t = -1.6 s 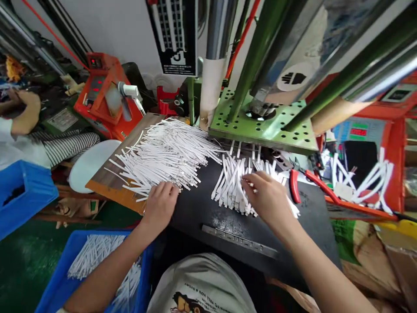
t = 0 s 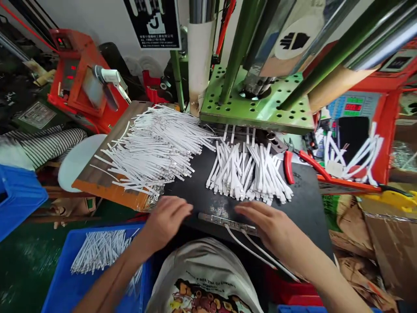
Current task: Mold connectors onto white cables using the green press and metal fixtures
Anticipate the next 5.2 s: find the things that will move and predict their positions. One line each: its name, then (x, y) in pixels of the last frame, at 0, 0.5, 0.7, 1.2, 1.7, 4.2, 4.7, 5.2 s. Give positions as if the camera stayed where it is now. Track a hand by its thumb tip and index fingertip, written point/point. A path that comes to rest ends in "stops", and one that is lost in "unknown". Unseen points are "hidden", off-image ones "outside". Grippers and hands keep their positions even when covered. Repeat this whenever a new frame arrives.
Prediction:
slotted metal fixture bar: (231, 224) (231, 224) (231, 224) (240, 226) (239, 226) (225, 220) hidden hidden
short white cable: (248, 249) (248, 249) (248, 249) (248, 249) (248, 249) hidden hidden (239, 128)
short white cable: (268, 256) (268, 256) (268, 256) (268, 256) (268, 256) hidden hidden (249, 131)
short white cable: hidden hidden (188, 178) (211, 240) (223, 256) hidden hidden (235, 125)
short white cable: hidden hidden (217, 162) (314, 309) (307, 306) hidden hidden (252, 132)
left hand: (187, 214)/(193, 208) (162, 184)/(166, 186) (181, 179)/(188, 179) (216, 223)/(224, 223) (218, 224)/(224, 224) (208, 220)/(204, 212) (224, 115)/(233, 107) (225, 121)/(226, 113)
right hand: (251, 215)/(230, 211) (210, 157)/(204, 156) (236, 178)/(232, 178) (265, 238)/(260, 241) (263, 238)/(255, 234) unknown

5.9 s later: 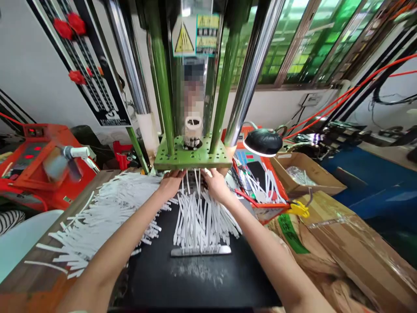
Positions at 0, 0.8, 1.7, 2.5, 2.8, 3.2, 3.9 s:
slotted metal fixture bar: (201, 251) (201, 251) (199, 263) (202, 269) (204, 264) (203, 268) (203, 268)
white plastic runner scrap: (201, 249) (201, 249) (199, 261) (290, 256) hidden hidden hidden
short white cable: hidden (183, 227) (185, 235) (185, 301) (185, 301) (192, 222) hidden
short white cable: hidden (194, 227) (195, 236) (201, 296) (201, 296) (197, 217) hidden
short white cable: hidden (210, 228) (214, 237) (222, 288) (222, 288) (227, 222) hidden
short white cable: hidden (221, 226) (224, 235) (233, 295) (233, 295) (227, 217) hidden
left hand: (175, 182)/(185, 172) (135, 286)/(155, 266) (174, 266)/(179, 253) (176, 275)/(180, 269) (180, 279)/(190, 263) (195, 236)/(191, 252) (134, 251)/(135, 251)
right hand: (208, 181)/(201, 173) (266, 290)/(246, 260) (223, 263)/(215, 253) (306, 252)/(299, 246) (280, 269)/(272, 257) (219, 233)/(225, 245) (167, 215)/(166, 216)

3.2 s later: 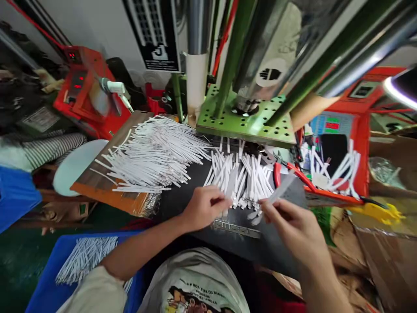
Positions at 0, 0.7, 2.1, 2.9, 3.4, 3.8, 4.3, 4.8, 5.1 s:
slotted metal fixture bar: hidden hidden hidden hidden hidden hidden hidden (238, 140) (232, 210)
slotted metal fixture bar: (233, 228) (233, 228) (225, 227) (220, 224) (227, 226) stops
white plastic runner scrap: hidden hidden hidden hidden hidden hidden hidden (238, 139) (233, 208)
short white cable: (230, 140) (230, 140) (230, 140) (230, 140) (230, 140) (230, 140) (230, 140) (228, 171) (228, 190)
short white cable: (242, 143) (242, 143) (242, 143) (242, 143) (242, 143) (242, 143) (242, 143) (244, 175) (245, 194)
short white cable: (223, 139) (223, 139) (223, 139) (223, 139) (223, 139) (223, 139) (223, 139) (218, 171) (215, 188)
short white cable: (247, 143) (247, 143) (247, 143) (247, 143) (247, 143) (247, 143) (247, 143) (260, 180) (269, 202)
short white cable: hidden hidden hidden hidden (200, 227) (216, 244) (218, 235) stops
short white cable: hidden hidden hidden (234, 204) (284, 249) (276, 251) (294, 254) stops
left hand: (231, 199)/(222, 210) (165, 189)/(166, 190) (215, 229)/(217, 226) (178, 193)/(181, 194) (209, 224)/(215, 225) (210, 225)/(215, 227) (222, 124)/(223, 115) (213, 142)/(218, 139) (205, 198)/(210, 201)
right hand: (261, 205)/(264, 217) (199, 169)/(197, 170) (239, 231)/(230, 234) (240, 216)/(242, 224) (243, 235)/(243, 239) (244, 236)/(241, 240) unknown

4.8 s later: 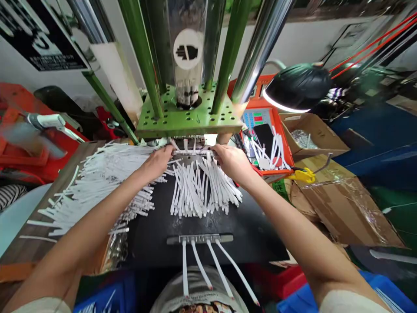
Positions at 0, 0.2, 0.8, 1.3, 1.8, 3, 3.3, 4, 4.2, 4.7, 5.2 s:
slotted metal fixture bar: (192, 152) (203, 222) (205, 228) (205, 228) (205, 228) (205, 228) (205, 228) (203, 227) (202, 237) (206, 240) (208, 242)
white plastic runner scrap: (192, 151) (203, 220) (204, 225) (204, 225) (204, 225) (204, 225) (204, 225) (203, 225) (203, 235) (192, 226) hidden
short white cable: (188, 186) (191, 206) (194, 209) (194, 209) (194, 209) (194, 209) (194, 209) (198, 207) (201, 219) (207, 270) (207, 270)
short white cable: (201, 185) (205, 205) (216, 208) (216, 208) (216, 208) (216, 208) (216, 208) (216, 206) (220, 219) (234, 277) (234, 277)
short white cable: (181, 187) (182, 205) (190, 210) (190, 210) (190, 210) hidden hidden (189, 206) (192, 218) (193, 272) (193, 272)
short white cable: (215, 185) (226, 204) (226, 212) (225, 222) stops
short white cable: (201, 266) (201, 266) (207, 282) (183, 157) (183, 154) (183, 154) (183, 154) hidden hidden hidden hidden
short white cable: (220, 270) (220, 270) (229, 289) (195, 156) (193, 153) (193, 153) (193, 153) hidden hidden hidden hidden
short white cable: (185, 269) (185, 269) (189, 291) (177, 157) (178, 154) (178, 154) (178, 154) hidden hidden hidden hidden
short white cable: (238, 271) (238, 271) (249, 291) (202, 155) (199, 152) (199, 152) (199, 152) hidden hidden hidden hidden
left hand: (170, 160)/(174, 155) (174, 221)/(180, 222) (163, 247)/(172, 242) (166, 150)/(175, 140) (176, 147)/(175, 141) (135, 259)/(155, 240) (135, 258)/(155, 239) (178, 249)/(175, 227) (176, 240)/(181, 230) (173, 242)/(178, 248) (181, 251)/(189, 239)
right hand: (218, 159)/(213, 156) (232, 218)/(224, 218) (237, 249)/(224, 240) (210, 139)/(203, 136) unknown

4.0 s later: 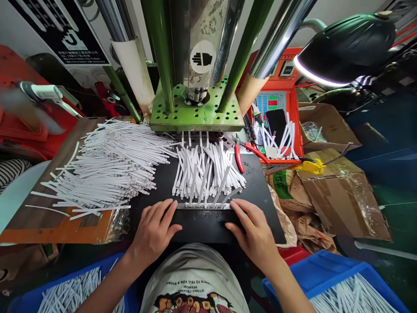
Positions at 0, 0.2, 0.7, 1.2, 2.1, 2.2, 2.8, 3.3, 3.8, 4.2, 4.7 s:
slotted metal fixture bar: (204, 206) (203, 215) (206, 218) (209, 220) (187, 229) (187, 229) (187, 229) (187, 229) (182, 223) (204, 222) (191, 224)
white plastic runner scrap: (204, 204) (203, 214) (193, 205) hidden hidden hidden hidden hidden hidden hidden hidden
short white cable: (203, 185) (206, 196) (210, 244) (210, 244) hidden hidden hidden hidden hidden hidden hidden
short white cable: (222, 185) (226, 198) (238, 252) (238, 252) (194, 218) (195, 217) hidden hidden hidden hidden hidden
short white cable: (192, 185) (194, 196) (193, 245) (193, 245) hidden hidden hidden hidden hidden hidden hidden
short white cable: (234, 200) (234, 200) (234, 200) (234, 200) (200, 215) (196, 223) hidden hidden hidden hidden hidden
short white cable: hidden hidden hidden hidden hidden hidden hidden (89, 269) (138, 236) (190, 225) (202, 246)
short white cable: hidden hidden hidden hidden hidden hidden hidden hidden hidden (238, 228) (226, 248)
left hand: (178, 224)/(177, 204) (177, 216)/(182, 207) (174, 218)/(178, 224) (182, 226)/(191, 215) (193, 173)/(187, 175) (189, 184)/(182, 178) (128, 207)/(134, 209) (141, 203)/(144, 194) (164, 226)/(169, 224) (199, 224)/(200, 223) (177, 220)/(176, 217)
right hand: (229, 224)/(230, 204) (227, 217)/(219, 211) (215, 172)/(206, 173) (311, 223)/(305, 210) (205, 222)/(207, 218) (199, 216)/(207, 220) (180, 164)/(184, 167) (155, 171)/(154, 171) (147, 174)/(147, 176) (219, 225)/(213, 226) (218, 220)/(205, 222)

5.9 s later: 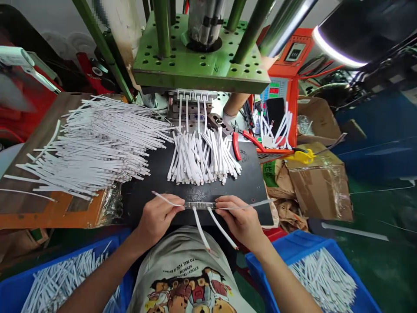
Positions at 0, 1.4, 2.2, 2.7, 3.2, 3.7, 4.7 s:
slotted metal fixture bar: (194, 94) (200, 103) (199, 193) stops
short white cable: (201, 230) (201, 230) (196, 221) (186, 120) stops
short white cable: (222, 229) (222, 229) (219, 225) (202, 120) (198, 121) stops
short white cable: (167, 200) (187, 223) (189, 218) (180, 121) stops
short white cable: (246, 206) (229, 224) (234, 223) (212, 121) (204, 122) stops
left hand: (181, 205)/(185, 205) (170, 114)/(179, 109) (167, 206)/(176, 206) (166, 110)/(176, 101) (180, 109)/(179, 101) (179, 106)/(192, 94) (134, 214)/(152, 202)
right hand: (220, 209)/(216, 210) (224, 115)/(218, 112) (233, 211)/(220, 205) unknown

